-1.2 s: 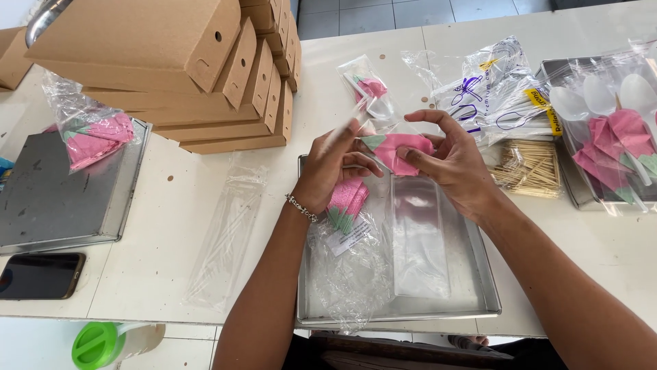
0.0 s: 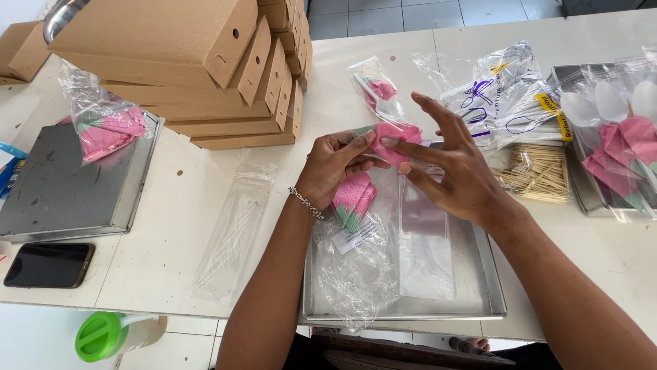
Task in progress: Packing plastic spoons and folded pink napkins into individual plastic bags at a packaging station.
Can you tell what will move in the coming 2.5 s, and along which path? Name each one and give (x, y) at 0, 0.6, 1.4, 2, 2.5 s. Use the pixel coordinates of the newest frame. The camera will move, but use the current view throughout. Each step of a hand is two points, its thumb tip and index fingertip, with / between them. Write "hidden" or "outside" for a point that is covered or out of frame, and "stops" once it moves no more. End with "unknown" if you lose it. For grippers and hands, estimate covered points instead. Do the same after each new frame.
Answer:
folded pink napkin with green tip: (392, 141) (392, 144) (380, 137) (372, 134) (366, 138)
small clear plastic bag: (388, 147) (389, 151) (390, 150) (385, 150) (379, 157)
right hand: (401, 167)/(388, 145) (398, 179)/(386, 145) (399, 173)/(388, 134) (390, 185)/(379, 146) (383, 194)/(371, 151)

